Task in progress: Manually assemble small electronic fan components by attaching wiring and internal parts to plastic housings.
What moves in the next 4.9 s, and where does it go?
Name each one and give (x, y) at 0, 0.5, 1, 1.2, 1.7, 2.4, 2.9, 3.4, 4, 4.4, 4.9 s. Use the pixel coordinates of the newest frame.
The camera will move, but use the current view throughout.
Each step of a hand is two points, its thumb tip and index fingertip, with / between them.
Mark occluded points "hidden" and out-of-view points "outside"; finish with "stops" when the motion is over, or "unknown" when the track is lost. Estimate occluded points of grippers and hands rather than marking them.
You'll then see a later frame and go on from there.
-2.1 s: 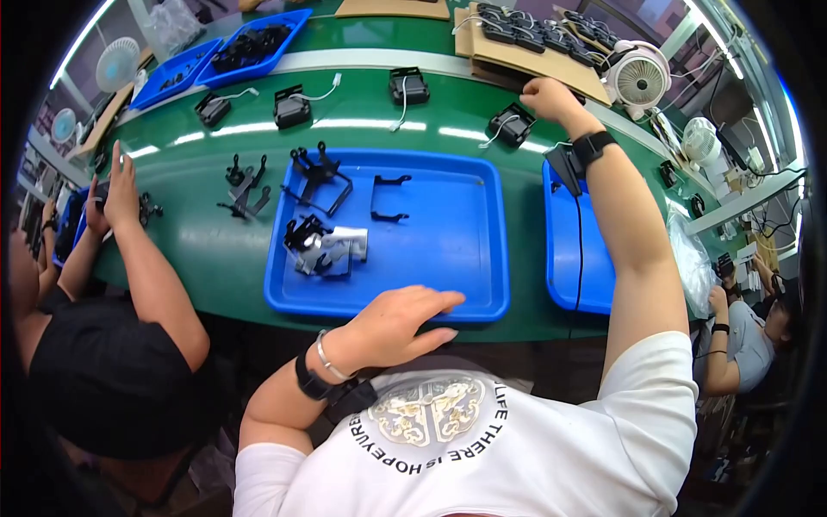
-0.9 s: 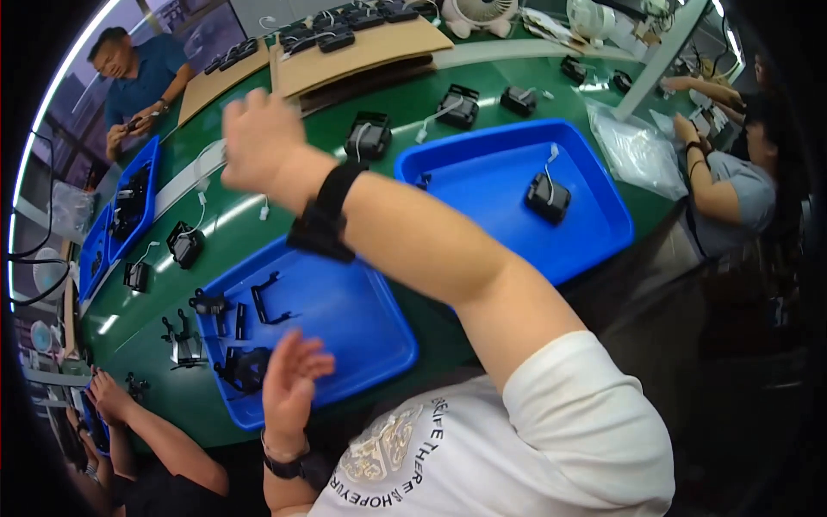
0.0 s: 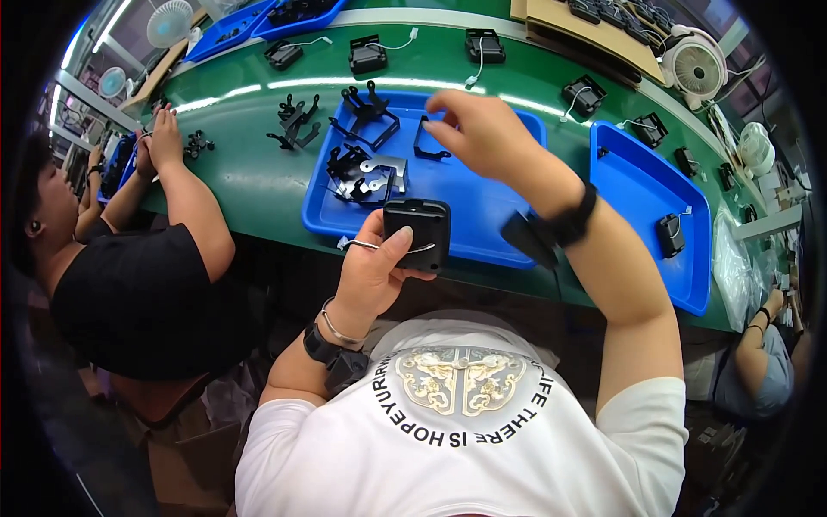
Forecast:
black housing with white wire: (417, 234) (402, 230) (439, 228) (459, 235) (465, 217) (451, 191) (441, 214) (448, 208) (454, 217) (445, 210) (454, 222)
black U-shaped bracket: (421, 140) (455, 123) (521, 254) (513, 236) (505, 237) (459, 237) (442, 265) (450, 257) (453, 265) (447, 259) (457, 272)
black thumb screw: hidden hidden hidden hidden hidden hidden hidden (592, 174) (596, 169) (622, 166) (497, 234)
left hand: (403, 228)/(412, 210) (396, 239)/(397, 207) (441, 243)/(430, 203) (455, 233)/(452, 218) (465, 218)/(448, 194) (439, 189)/(426, 166) (435, 217)/(418, 186) (448, 210)/(435, 182) (451, 218)/(437, 189) (443, 212)/(429, 183) (459, 225)/(443, 193)
right hand: (430, 134)/(431, 110) (462, 141)/(459, 102) (518, 280)/(520, 204) (509, 268)/(507, 207) (496, 250)/(506, 205) (507, 251)/(531, 211) (594, 152)/(592, 143) (606, 169)/(606, 157) (597, 177)/(593, 164) (617, 177)/(621, 157) (496, 250)/(504, 226)

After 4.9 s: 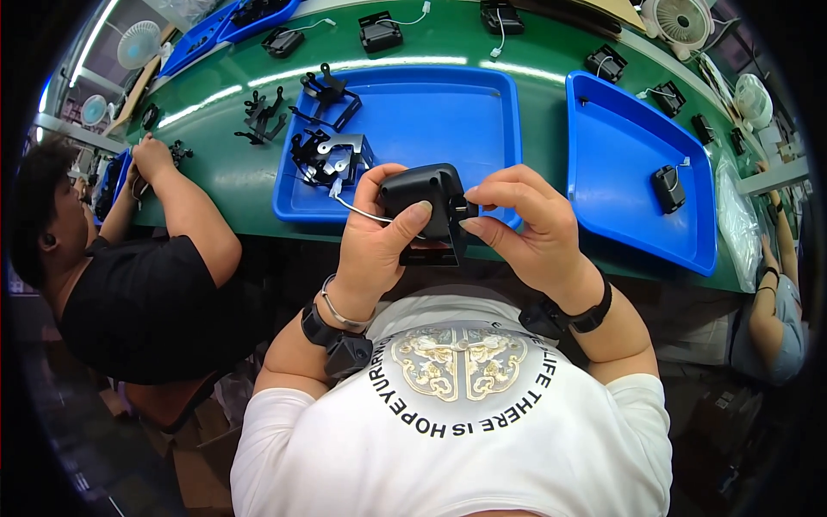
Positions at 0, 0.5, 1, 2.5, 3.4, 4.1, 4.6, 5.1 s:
black U-shaped bracket: (432, 256) (434, 255) (448, 248) (445, 246) (442, 239) (443, 249) stops
left hand: (424, 205)/(407, 172) (435, 212)/(409, 172) (449, 216)/(415, 167) (446, 207)/(417, 168) (438, 204)/(407, 168) (438, 201)/(424, 169) (446, 206)/(427, 172) (448, 206)/(422, 167)
right hand: (469, 228)/(473, 199) (467, 225)/(472, 201) (466, 207)/(483, 212) (474, 204)/(483, 197) (465, 199)/(473, 191) (480, 222)/(488, 207) (480, 222)/(487, 205) (492, 201)/(490, 201)

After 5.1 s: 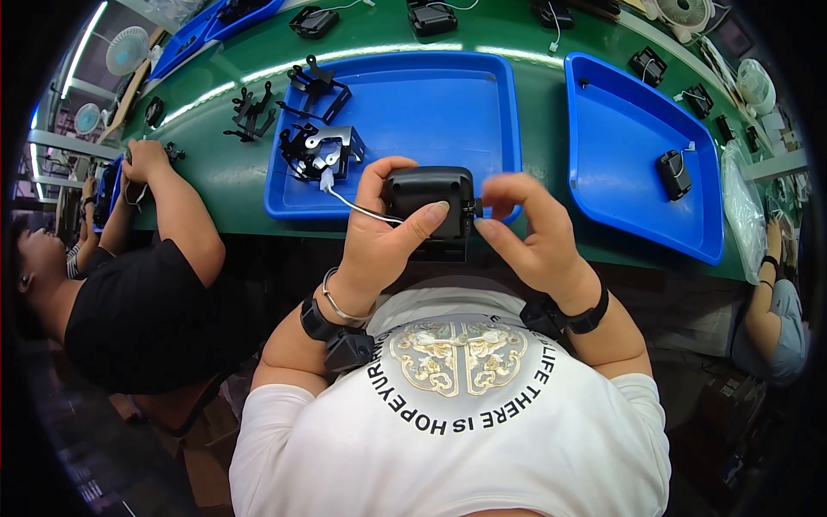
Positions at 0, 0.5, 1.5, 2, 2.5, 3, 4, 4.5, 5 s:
black housing with white wire: (429, 200) (430, 200) (433, 199) (435, 201) (449, 217) (429, 185) (413, 172) (419, 170) (424, 168)
black U-shaped bracket: (442, 252) (446, 251) (452, 249) (456, 253) (466, 267) (457, 230) (446, 216) (450, 210) (456, 207)
black thumb screw: (477, 207) (477, 207) (481, 206) (485, 208) (490, 211) (475, 182) (461, 165) stops
left hand: (443, 208)/(415, 165) (447, 210)/(415, 165) (448, 210)/(419, 169) (452, 214)/(419, 174) (468, 244)/(440, 185) (451, 216)/(418, 167) (434, 192)/(397, 154) (438, 191)/(400, 153) (440, 185)/(401, 149)
right hand: (491, 204)/(490, 201) (479, 207)/(485, 201) (490, 208)/(491, 204) (481, 211)/(487, 195) (494, 191)/(481, 183) (510, 212)/(477, 170) (496, 248)/(477, 171) (484, 223)/(479, 154) (488, 236)/(473, 160)

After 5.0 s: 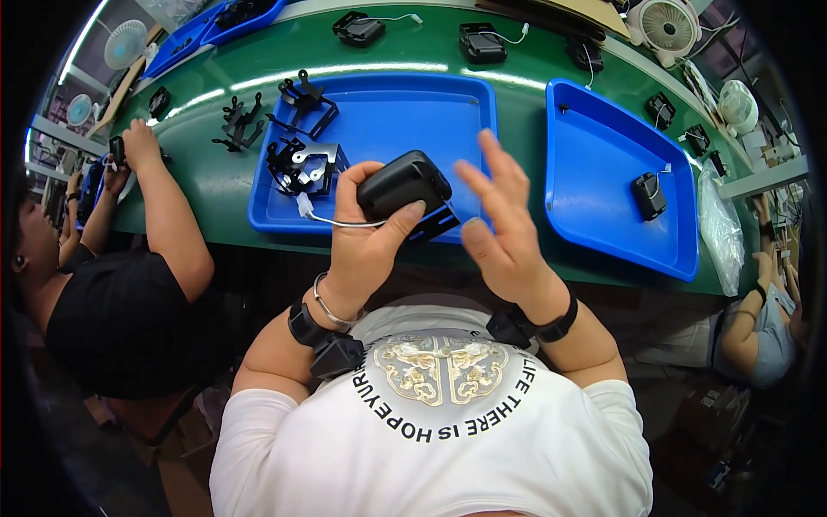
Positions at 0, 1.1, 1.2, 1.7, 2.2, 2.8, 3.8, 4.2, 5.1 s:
black housing with white wire: (403, 189) (411, 200) (420, 211) (429, 226) (441, 234) (454, 262) (425, 280) (423, 256) (437, 249)
black U-shaped bracket: (432, 226) (433, 256) (441, 264) (449, 278) (455, 283) (466, 315) (439, 232) (425, 206) (438, 211)
black thumb screw: (441, 182) (451, 197) (460, 205) hidden hidden hidden hidden (388, 259) hidden
black thumb screw: (563, 107) (563, 107) (563, 107) (563, 107) (563, 107) (563, 107) (583, 118) (501, 260) (484, 259)
left hand: (418, 205)/(383, 169) (428, 219)/(400, 178) (433, 231)/(407, 184) (444, 254)/(421, 201) (446, 264)/(429, 203) (456, 288)/(455, 191) (407, 233)/(434, 230) (398, 215)/(422, 211) (443, 265)/(426, 205)
right hand: (461, 255)/(450, 183) (472, 211)/(460, 169) (466, 218)/(454, 180) (467, 241)/(465, 195) (480, 246)/(478, 200) (483, 256)/(474, 212) (583, 119)/(591, 116) (505, 269)/(500, 250) (475, 264)/(486, 253)

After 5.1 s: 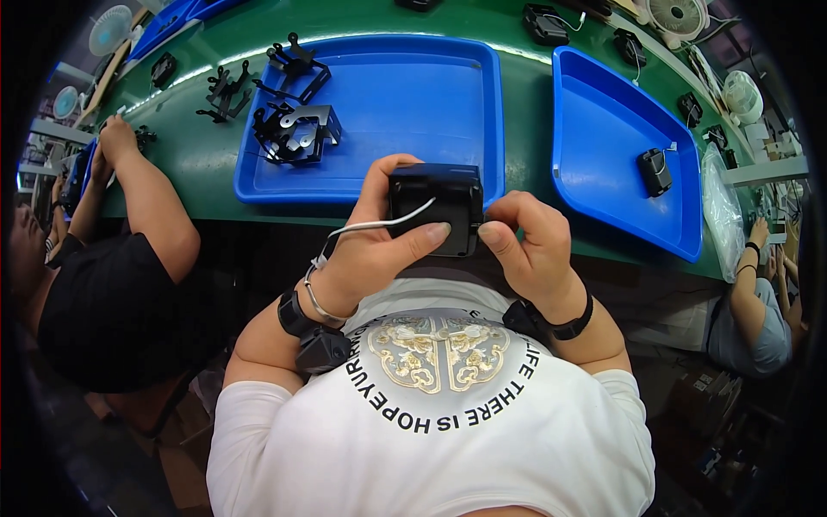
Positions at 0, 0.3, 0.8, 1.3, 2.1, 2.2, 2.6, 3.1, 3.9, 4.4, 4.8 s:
black housing with white wire: (434, 212) (423, 200) (430, 196) (435, 200) (407, 167) (410, 168) (414, 168) (412, 160) (411, 159) (411, 157) (420, 164)
black U-shaped bracket: (435, 171) (422, 161) (431, 166) (436, 173) (379, 153) (380, 152) (382, 158) (384, 146) (380, 147) (381, 144) (395, 135)
black thumb screw: (485, 225) (473, 207) (477, 204) (467, 186) (448, 153) (449, 152) (453, 154) (451, 144) (450, 144) (456, 148) (460, 152)
left hand: (440, 230)/(422, 165) (434, 218)/(413, 157) (442, 219)/(420, 159) (445, 225)/(422, 161) (423, 186)/(397, 151) (426, 185)/(400, 151) (428, 185)/(400, 152) (427, 181)/(399, 150) (427, 175)/(399, 144) (429, 174)/(401, 142) (436, 182)/(396, 144)
right hand: (475, 230)/(488, 217) (486, 203)/(479, 203) (480, 206)/(479, 199) (490, 194)/(477, 211) (449, 253)/(450, 175) (480, 198)/(493, 136) (475, 213)/(495, 139) (459, 214)/(473, 132) (443, 229)/(452, 143) unknown

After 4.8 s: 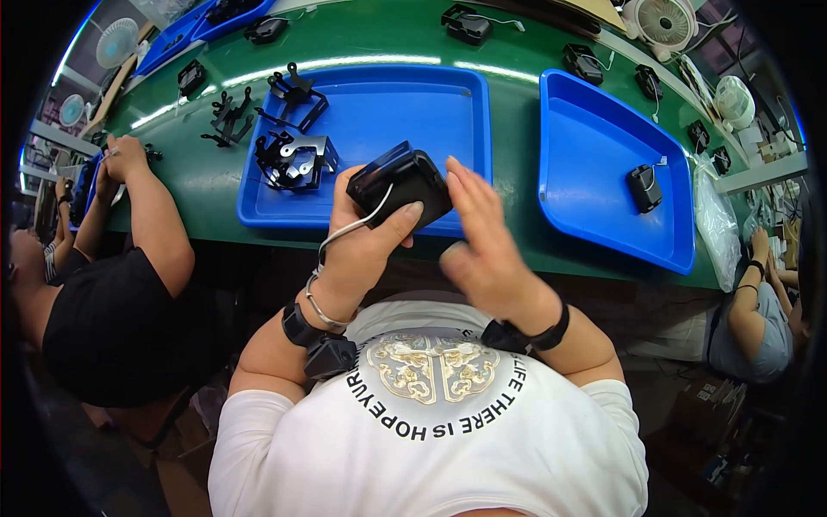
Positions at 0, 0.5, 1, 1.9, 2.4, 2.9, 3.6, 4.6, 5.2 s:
black housing with white wire: (403, 193) (404, 190) (405, 187) (433, 228) (462, 230) (458, 222) (455, 213) (445, 210) (441, 210)
black U-shaped bracket: (380, 165) (389, 174) (389, 171) (431, 183) (474, 176) (469, 173) (458, 164) (452, 160) (449, 161)
black thumb screw: (441, 180) (441, 175) (446, 174) (480, 223) hidden hidden hidden hidden hidden
left hand: (418, 209)/(382, 173) (427, 208)/(385, 173) (427, 208)/(390, 170) (440, 245)/(423, 196) (418, 201)/(441, 188) (412, 190)/(442, 179) (407, 201)/(431, 174) (400, 191)/(436, 192) (399, 191)/(430, 181)
right hand: (462, 237)/(466, 163) (448, 272)/(448, 185) (456, 273)/(455, 180) (485, 253)/(484, 177) (500, 247)/(518, 196) (501, 236)/(505, 206) (504, 217)/(503, 189) (486, 214)/(479, 174) (482, 219)/(475, 178)

